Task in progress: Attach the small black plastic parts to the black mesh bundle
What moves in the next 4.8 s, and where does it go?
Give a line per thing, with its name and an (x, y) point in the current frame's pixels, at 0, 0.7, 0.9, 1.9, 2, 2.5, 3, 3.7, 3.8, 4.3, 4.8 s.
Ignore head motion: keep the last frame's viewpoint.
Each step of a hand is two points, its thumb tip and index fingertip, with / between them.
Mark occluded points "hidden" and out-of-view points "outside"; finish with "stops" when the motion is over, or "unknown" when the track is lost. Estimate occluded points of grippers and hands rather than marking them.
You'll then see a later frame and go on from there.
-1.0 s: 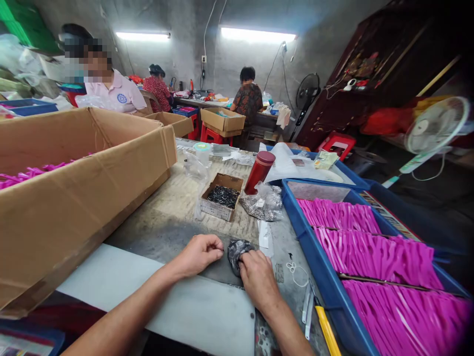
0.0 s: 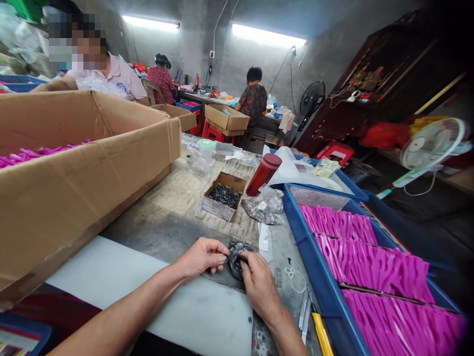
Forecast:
small black plastic part: (227, 256) (229, 255) (230, 256) (234, 258) (234, 258) (235, 258) (236, 262) (235, 262) (235, 262) (226, 230) hidden
left hand: (231, 259)/(229, 257) (234, 258)/(227, 260) (236, 262)/(228, 264) (237, 262)/(233, 264) (236, 262)/(232, 264) (237, 263)/(234, 265) (231, 263)/(234, 268) (232, 263)/(234, 269) (232, 263)/(234, 269) (224, 233)/(225, 236) (217, 206)/(222, 206)
right hand: (245, 263)/(237, 260) (247, 259)/(244, 259) (245, 261)/(242, 261) (239, 262)/(236, 265) (239, 262)/(236, 265) (240, 261)/(236, 266) (240, 261)/(237, 267) (238, 263)/(234, 269) (237, 263)/(234, 269) (252, 259)/(245, 256) (254, 261)/(246, 258)

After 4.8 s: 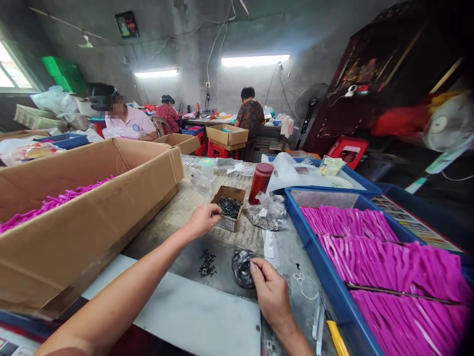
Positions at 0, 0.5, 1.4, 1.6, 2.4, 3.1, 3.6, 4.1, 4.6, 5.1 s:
small black plastic part: hidden hidden (225, 250) (228, 254) (231, 262) (235, 264) (238, 268) stops
left hand: (217, 218)/(222, 217) (213, 255)/(217, 257) (222, 256)/(226, 254) (224, 257)/(231, 256) (230, 265)/(235, 266) (233, 267)/(235, 269) (233, 269)/(236, 274) (233, 269)/(239, 276) stops
right hand: (253, 266)/(248, 264) (251, 266)/(245, 266) (247, 270)/(242, 274) (246, 272)/(242, 275) (248, 271)/(243, 272) (247, 271)/(241, 273) (245, 272)/(239, 275) stops

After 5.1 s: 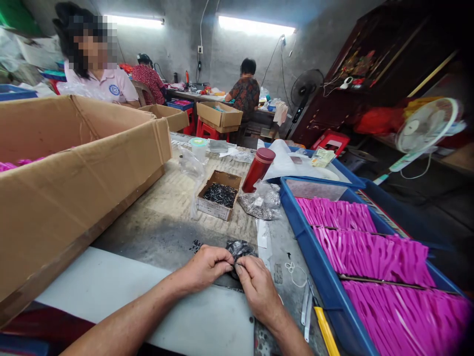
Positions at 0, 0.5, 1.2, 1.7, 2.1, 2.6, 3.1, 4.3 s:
left hand: (229, 265)/(234, 271) (230, 263)/(231, 267) (213, 196)/(219, 193) (202, 251)/(205, 254) (203, 251)/(206, 256) (205, 249)/(206, 257) (201, 249)/(204, 257) (212, 236)/(206, 235)
right hand: (239, 265)/(234, 271) (242, 262)/(236, 261) (248, 261)/(241, 261) (246, 260)/(240, 261) (247, 260)/(241, 260) (244, 261)/(239, 263) (243, 265)/(237, 268) (245, 264)/(234, 259)

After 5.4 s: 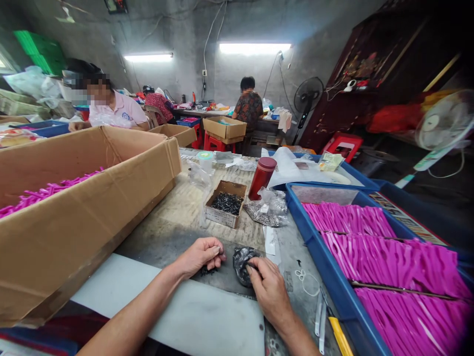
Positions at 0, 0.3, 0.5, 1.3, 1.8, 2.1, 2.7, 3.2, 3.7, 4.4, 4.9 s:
small black plastic part: (221, 251) (223, 251) (225, 253) (245, 253) (245, 255) (245, 253) (248, 258) stops
left hand: (224, 247)/(222, 254) (225, 251)/(223, 252) (228, 254)/(228, 251) (247, 254)/(248, 250) (245, 257)/(247, 251) (247, 253)/(244, 246) (246, 259)/(249, 255) (244, 260)/(247, 268) (247, 256)/(243, 265) stops
right hand: (250, 266)/(246, 268) (252, 266)/(247, 265) (254, 268)/(246, 263) (250, 267)/(244, 265) (248, 266)/(244, 265) (250, 262)/(247, 263) (250, 261)/(249, 262) (252, 259)/(250, 261) (253, 261)/(250, 260) stops

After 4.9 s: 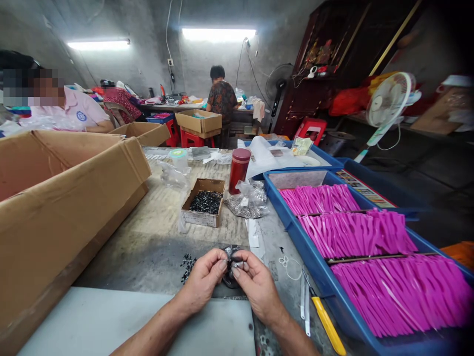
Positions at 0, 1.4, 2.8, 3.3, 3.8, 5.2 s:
black mesh bundle: (232, 268) (231, 268) (234, 258) (232, 264) (232, 266) (230, 269)
left hand: (228, 261)/(225, 270) (229, 264)/(226, 274) (228, 268)/(225, 267) (227, 263)/(224, 273) (226, 265)/(226, 276) (198, 203)/(200, 208)
right hand: (232, 268)/(230, 260) (231, 271)/(230, 260) (230, 267)/(229, 255) (233, 267)/(232, 274) (233, 268)/(235, 278) (236, 265)/(234, 274)

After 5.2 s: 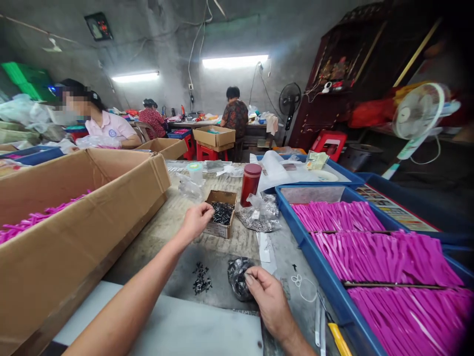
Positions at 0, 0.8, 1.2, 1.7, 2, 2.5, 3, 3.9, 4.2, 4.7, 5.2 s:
small black plastic part: hidden hidden hidden hidden hidden hidden hidden (223, 270) (224, 272) (235, 277) (238, 280)
left hand: (212, 212)/(213, 217) (203, 267)/(207, 268) (203, 266)/(204, 269) (209, 261)/(212, 263) (211, 265)/(216, 270) (209, 266)/(221, 267) (210, 267)/(222, 267) (218, 273)/(225, 272) (220, 273)/(225, 276) (232, 279)/(234, 285) (234, 280)/(236, 288)
right hand: (246, 274)/(244, 284) (246, 276)/(244, 285) (246, 277)/(245, 286) (248, 274)/(247, 282) (247, 274)/(245, 282) (249, 275)/(246, 279) (247, 280)/(242, 284) (249, 281)/(244, 283) (247, 281)/(239, 281) (247, 283)/(241, 279) (245, 284)/(240, 280)

